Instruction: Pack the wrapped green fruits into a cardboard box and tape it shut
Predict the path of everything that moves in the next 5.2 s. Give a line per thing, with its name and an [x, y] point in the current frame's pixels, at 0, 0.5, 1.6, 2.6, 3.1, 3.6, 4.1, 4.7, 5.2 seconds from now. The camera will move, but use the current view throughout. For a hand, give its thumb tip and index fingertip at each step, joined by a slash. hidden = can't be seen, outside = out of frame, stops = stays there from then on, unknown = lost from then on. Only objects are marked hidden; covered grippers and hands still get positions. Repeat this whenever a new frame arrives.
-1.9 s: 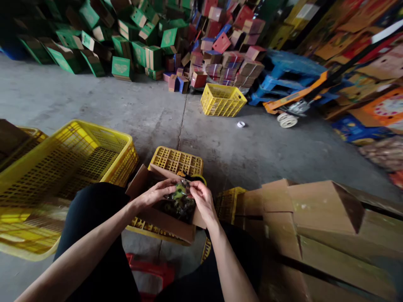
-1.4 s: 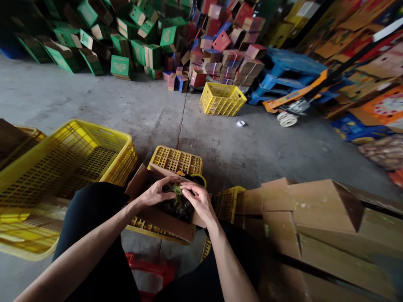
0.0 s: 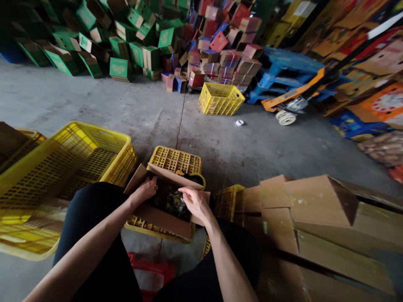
left hand: [155, 186]/[159, 180] [162, 184]/[164, 184] [167, 174]/[162, 176] [169, 176]/[170, 174] [169, 175]/[166, 178] [168, 172]/[173, 180] [170, 186]/[173, 173] [174, 191]/[176, 180] [175, 193]/[178, 178]
right hand: [184, 193]/[177, 191] [182, 191]/[177, 188] [184, 185]/[185, 186] [190, 179]/[189, 182] [185, 182]/[185, 182] [184, 186]/[183, 185] [188, 181]/[188, 174] [186, 184]/[188, 185] [186, 184]/[185, 184]

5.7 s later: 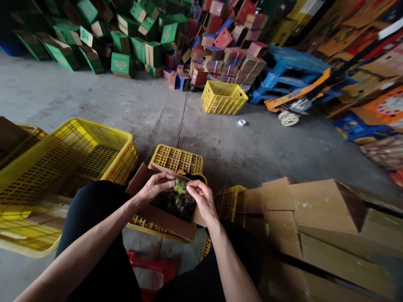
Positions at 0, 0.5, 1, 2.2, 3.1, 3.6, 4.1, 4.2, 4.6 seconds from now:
left hand: [176, 182]/[174, 180] [169, 169]/[174, 176] [174, 182]/[174, 182] [175, 182]/[177, 177] [173, 180]/[176, 178] [170, 174]/[173, 180] [175, 183]/[177, 182] [173, 181]/[175, 180] [170, 172]/[175, 179]
right hand: [187, 185]/[189, 188] [187, 186]/[188, 188] [185, 189]/[184, 187] [188, 188]/[187, 185] [183, 189]/[182, 183] [185, 186]/[184, 185] [188, 185]/[187, 181] [187, 185]/[186, 178] [187, 186]/[184, 181]

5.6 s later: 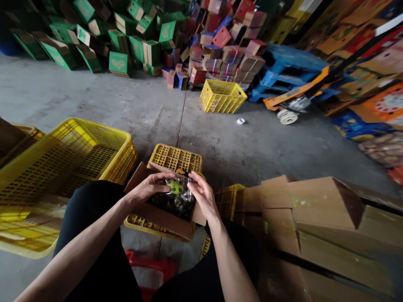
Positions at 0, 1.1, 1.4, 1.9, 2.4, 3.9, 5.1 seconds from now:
open brown cardboard box: [166, 204] [166, 204] [166, 204] [166, 204] [166, 204] [166, 204] [165, 217]
plastic-wrapped green fruit: [176, 186] [177, 201] hidden hidden hidden hidden hidden
left hand: [171, 189]/[175, 176] [151, 186]/[160, 178] [163, 188]/[170, 181] [171, 184]/[169, 187] [151, 174]/[160, 169] [155, 203]/[154, 182] [149, 218]/[150, 196]
right hand: [189, 183]/[191, 171] [188, 209]/[178, 195] [185, 200]/[176, 198] [185, 185]/[181, 183] [189, 199]/[182, 201] [179, 203]/[175, 186] [175, 210]/[172, 201]

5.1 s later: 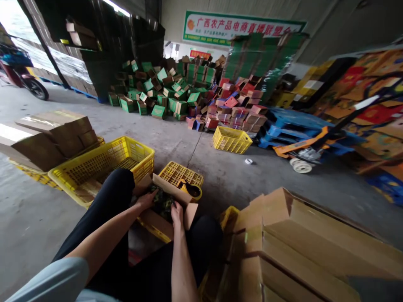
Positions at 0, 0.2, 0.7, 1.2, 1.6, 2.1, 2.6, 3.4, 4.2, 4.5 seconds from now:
plastic-wrapped green fruit: hidden hidden [169, 203] [164, 195] [166, 194] [168, 194] [164, 193] hidden hidden hidden
left hand: [152, 205]/[157, 191] [153, 205]/[157, 190] [152, 205]/[158, 192] [162, 194]/[165, 189] [165, 194]/[166, 188] [162, 187]/[164, 189] [159, 186]/[159, 190] [155, 188]/[153, 186] [165, 195]/[169, 191] [165, 196]/[169, 190]
right hand: [172, 203]/[171, 198] [174, 204]/[172, 200] [172, 202]/[173, 201] [167, 197]/[170, 194] [170, 197]/[172, 193] [174, 197]/[178, 194] [182, 194]/[179, 197] [171, 216]/[171, 210] [174, 194]/[177, 192] [175, 193]/[177, 195]

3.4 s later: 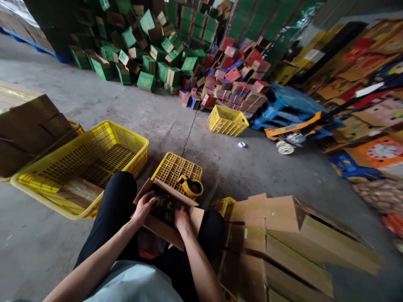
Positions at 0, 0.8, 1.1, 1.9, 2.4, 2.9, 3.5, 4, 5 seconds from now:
left hand: [158, 197]/[155, 192] [173, 214]/[175, 203] [173, 215]/[175, 203] [171, 202]/[173, 201] [169, 205]/[169, 203] [180, 221]/[181, 215] [180, 219]/[181, 213] [176, 199]/[180, 198] [170, 202]/[176, 198]
right hand: [176, 218]/[174, 211] [183, 212]/[184, 204] [184, 214]/[186, 211] [181, 218]/[185, 202] [189, 213]/[188, 208] [181, 225]/[176, 220] [184, 216]/[180, 212] [175, 218]/[171, 215] [191, 204]/[187, 204]

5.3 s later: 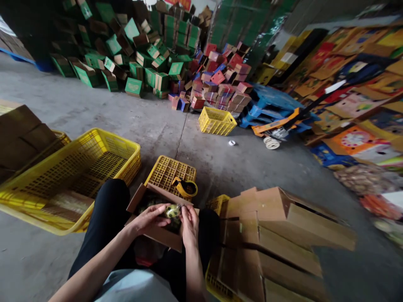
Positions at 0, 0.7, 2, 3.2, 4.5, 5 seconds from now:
plastic-wrapped green fruit: [173, 211] [168, 213] [170, 208] [169, 210] [163, 212] [168, 211]
left hand: [165, 207]/[171, 205] [164, 213]/[164, 193] [163, 204]/[165, 204] stops
right hand: [184, 206]/[180, 205] [171, 217]/[173, 209] [172, 214]/[174, 205] [181, 212]/[181, 209] [173, 211]/[171, 207] [175, 208]/[176, 206]

